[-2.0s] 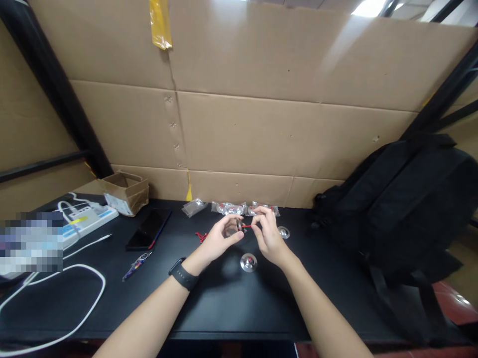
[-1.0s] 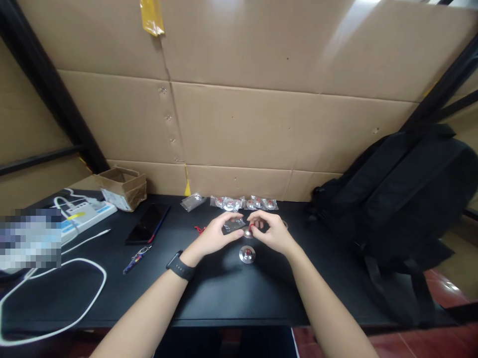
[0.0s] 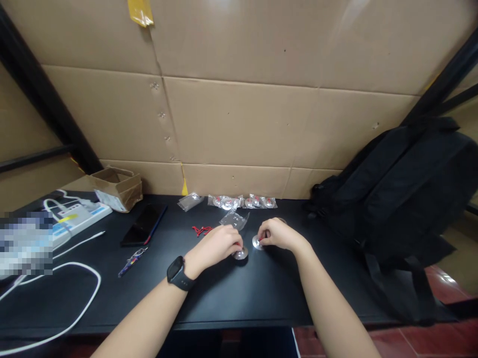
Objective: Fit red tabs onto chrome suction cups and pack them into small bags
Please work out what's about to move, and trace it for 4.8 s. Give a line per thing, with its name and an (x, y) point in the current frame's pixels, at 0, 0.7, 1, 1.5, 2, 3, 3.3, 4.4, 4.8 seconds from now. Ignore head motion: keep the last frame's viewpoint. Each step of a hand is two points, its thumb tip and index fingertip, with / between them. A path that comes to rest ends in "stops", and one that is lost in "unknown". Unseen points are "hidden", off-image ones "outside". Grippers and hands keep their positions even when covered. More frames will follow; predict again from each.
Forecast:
chrome suction cup: (257, 242) (252, 227) (250, 219) (244, 215) (235, 218) (259, 207) (261, 220) (249, 230) (246, 228)
chrome suction cup: (240, 253) (237, 224) (239, 226) (230, 214) (232, 222) hidden hidden hidden hidden
red tab: (261, 240) (257, 225) (255, 222) (250, 217) (240, 217) (264, 206) (263, 215) (251, 227) hidden
left hand: (244, 248)/(244, 251) (231, 219)/(233, 222) (233, 221)/(234, 222) (230, 213)/(234, 213) (237, 219)/(241, 215) (244, 234)/(247, 225) (246, 246)/(251, 236) (246, 250)/(254, 241) (245, 251)/(254, 241)
right hand: (263, 243)/(260, 243) (258, 222)/(259, 226) (257, 218)/(256, 222) (249, 218)/(248, 220) (243, 222)/(239, 223) (255, 215)/(263, 198) (259, 225)/(261, 204) (249, 235)/(249, 228) (250, 232)/(251, 228)

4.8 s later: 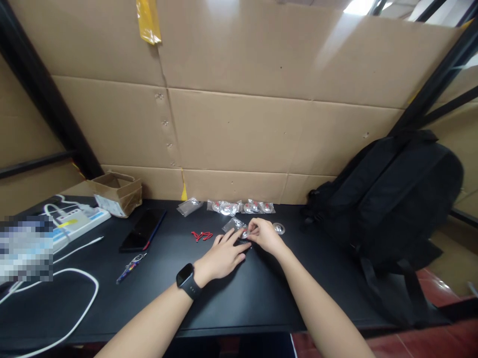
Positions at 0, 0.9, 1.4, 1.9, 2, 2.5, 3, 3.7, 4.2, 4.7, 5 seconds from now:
small clear plastic bag: (235, 226) (239, 232) (238, 233) (236, 233) (236, 233) (239, 228) (239, 225) (237, 233) (239, 237) (237, 228) (235, 218)
left hand: (244, 256)/(253, 245) (239, 258)/(250, 249) (237, 249)/(244, 246) (230, 239)/(240, 228) (231, 240)/(237, 229) (230, 236)/(231, 238) (230, 230)/(231, 232) (230, 236)/(228, 236) (226, 242)/(236, 240) (232, 235)/(232, 235) (218, 222)/(219, 216)
right hand: (249, 237)/(250, 233) (246, 232)/(247, 227) (246, 232)/(244, 229) (243, 242)/(243, 234) (244, 242)/(243, 235) (249, 232)/(248, 234) (246, 230)/(248, 226) (246, 231)/(245, 221) (249, 237)/(236, 234) (241, 234)/(237, 231) (235, 224)/(235, 221)

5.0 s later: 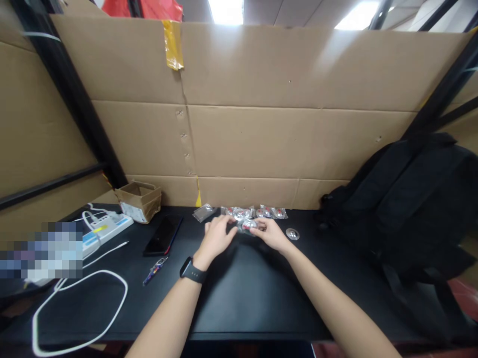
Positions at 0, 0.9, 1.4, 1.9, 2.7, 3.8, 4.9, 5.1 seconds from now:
small clear plastic bag: (249, 225) (235, 214) (239, 216) stops
chrome suction cup: (293, 234) (293, 234) (291, 232) (291, 233) (250, 229) stops
left hand: (233, 228)/(233, 222) (207, 228)/(203, 225) (222, 241)/(227, 236) (228, 237)/(229, 240) (250, 234)/(250, 229) (252, 233)/(251, 229) (251, 233)/(252, 232) (249, 234)/(250, 233)
right hand: (249, 230)/(249, 227) (229, 204)/(231, 200) (289, 238)/(284, 225) (291, 241)/(285, 229) (251, 240)/(252, 225) (252, 241)/(255, 227) stops

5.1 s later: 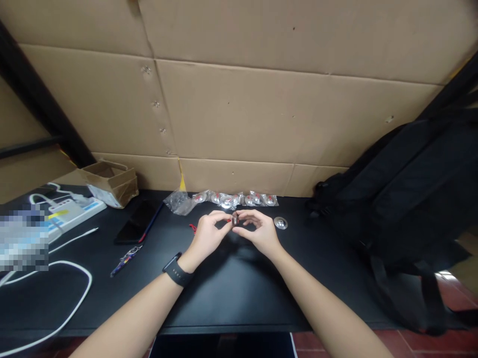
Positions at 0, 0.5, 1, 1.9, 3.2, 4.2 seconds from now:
chrome suction cup: (235, 219) (233, 219) (235, 220) (245, 227) (245, 232) (245, 232)
chrome suction cup: (281, 223) (281, 223) (281, 223) (281, 223) (243, 215) (234, 222)
red tab: (229, 220) (229, 221) (238, 221) (249, 223) hidden hidden
left hand: (233, 222)/(235, 221) (236, 220)/(238, 223) (233, 216)/(236, 218) (209, 218)/(210, 214) (237, 223)/(237, 221) (238, 222)/(236, 218)
right hand: (235, 230)/(239, 218) (234, 230)/(237, 221) (240, 221)/(239, 224) (250, 219)/(249, 222) (245, 224)/(250, 212) (235, 231)/(239, 221)

